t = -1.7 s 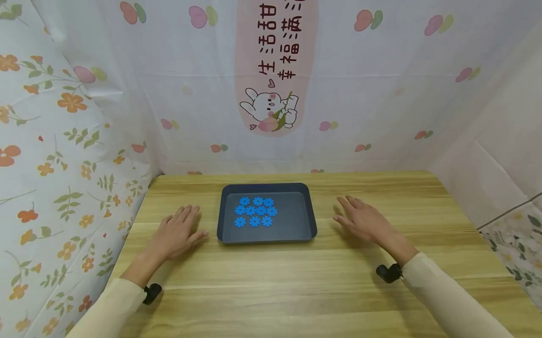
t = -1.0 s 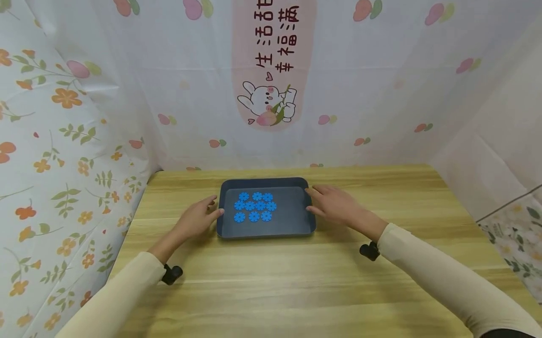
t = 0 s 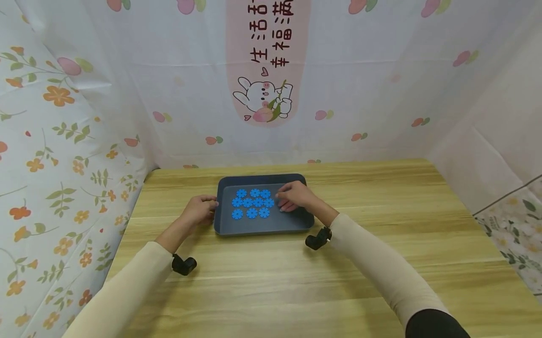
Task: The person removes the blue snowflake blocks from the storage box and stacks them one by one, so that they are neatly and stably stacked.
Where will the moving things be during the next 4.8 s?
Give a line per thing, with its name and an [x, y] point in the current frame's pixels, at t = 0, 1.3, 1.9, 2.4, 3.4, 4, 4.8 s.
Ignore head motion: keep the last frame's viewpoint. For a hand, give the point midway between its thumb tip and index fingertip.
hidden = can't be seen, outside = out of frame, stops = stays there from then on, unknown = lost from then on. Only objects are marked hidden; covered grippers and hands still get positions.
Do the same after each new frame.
blue snowflake block: [269, 203] [269, 202] [276, 194] [298, 180] [327, 186] [329, 190] [329, 190]
right hand: [278, 196] [273, 204] [281, 193] [303, 177] [333, 184] [335, 187] [323, 173]

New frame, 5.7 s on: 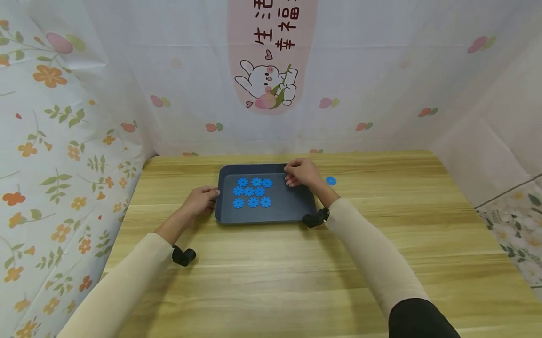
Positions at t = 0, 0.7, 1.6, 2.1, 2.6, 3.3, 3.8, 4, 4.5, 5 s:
blue snowflake block: [267, 183] [267, 183] [268, 183] [274, 179] [295, 170] [321, 172] [331, 178] stops
right hand: [287, 168] [273, 179] [271, 184] [277, 176] [299, 168] [326, 169] [337, 176] stops

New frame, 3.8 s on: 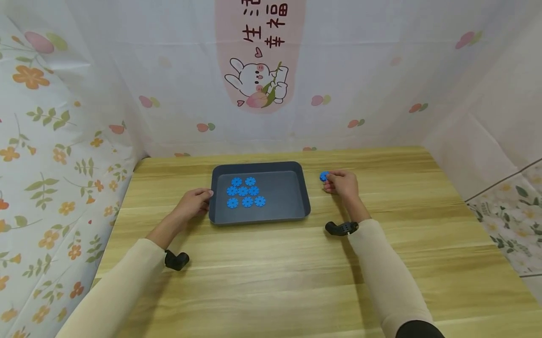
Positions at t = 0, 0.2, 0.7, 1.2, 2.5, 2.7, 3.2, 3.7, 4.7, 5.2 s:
blue snowflake block: [260, 201] [260, 201] [260, 201] [260, 201] [260, 201] [260, 201] [260, 201] [260, 201] [260, 198] [269, 186]
right hand: [331, 173] [331, 174] [331, 175] [331, 175] [295, 166] [287, 172] [270, 189] [263, 196] [264, 199] [269, 185]

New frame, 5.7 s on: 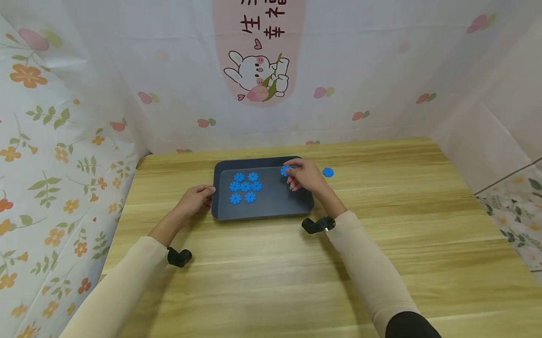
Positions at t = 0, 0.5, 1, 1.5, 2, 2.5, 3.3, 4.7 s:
blue snowflake block: [285, 171] [312, 164] [328, 168] [329, 170] [327, 171] [327, 172] [327, 172] hidden
right hand: [288, 167] [314, 161] [333, 163] [335, 166] [333, 167] [331, 168] [329, 170] [308, 155]

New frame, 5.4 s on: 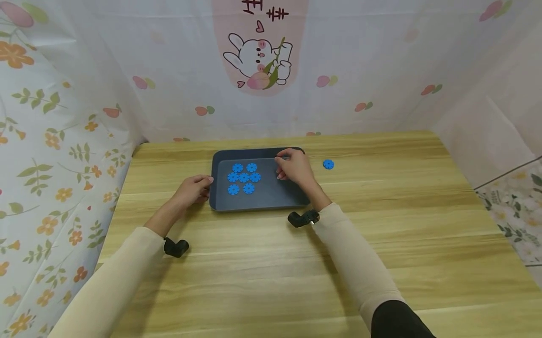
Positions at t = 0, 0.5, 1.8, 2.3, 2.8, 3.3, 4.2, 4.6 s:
blue snowflake block: [255, 177] [255, 177] [257, 176] [264, 172] [278, 165] [303, 157] [328, 161] [328, 161]
right hand: [277, 158] [263, 169] [261, 178] [263, 173] [279, 161] [304, 153] [333, 157] [333, 158]

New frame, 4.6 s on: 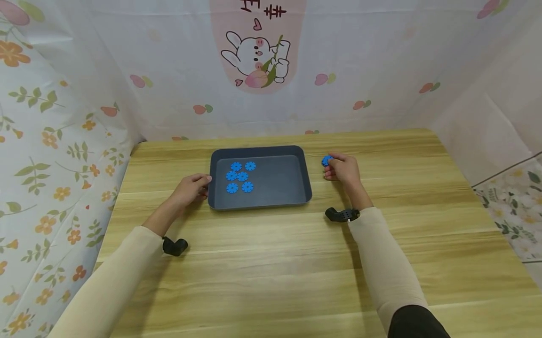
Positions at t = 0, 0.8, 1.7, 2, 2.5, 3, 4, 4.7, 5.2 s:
right hand: [332, 157] [332, 158] [317, 141] [294, 138] [267, 149] [254, 159] [254, 170] [255, 171] [262, 164]

